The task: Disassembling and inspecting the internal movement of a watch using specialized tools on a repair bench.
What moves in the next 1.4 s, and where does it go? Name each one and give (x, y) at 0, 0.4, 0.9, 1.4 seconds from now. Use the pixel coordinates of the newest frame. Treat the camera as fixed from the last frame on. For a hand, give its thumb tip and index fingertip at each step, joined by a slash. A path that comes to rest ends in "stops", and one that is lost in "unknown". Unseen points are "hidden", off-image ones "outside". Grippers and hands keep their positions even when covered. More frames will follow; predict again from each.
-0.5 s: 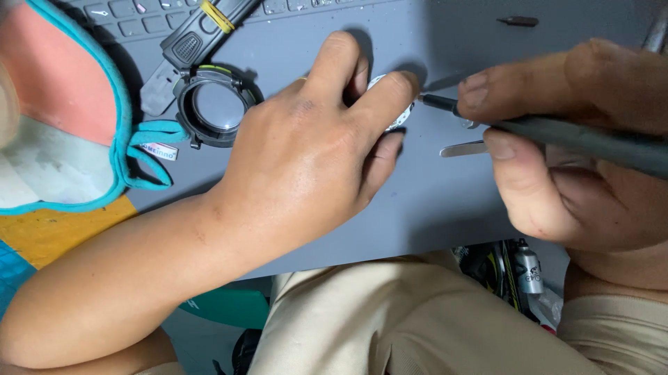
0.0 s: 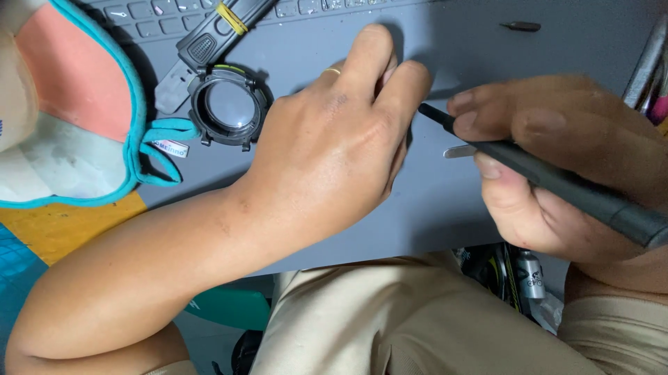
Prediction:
black precision screwdriver: (543, 175) (521, 197) (533, 223) (513, 212)
left hand: (386, 103)/(391, 104) (365, 97)/(385, 107) (356, 100)/(376, 110) (361, 99)/(376, 109)
right hand: (491, 151)/(520, 122) (471, 174)/(497, 150) (481, 208)/(499, 182) (460, 205)/(478, 183)

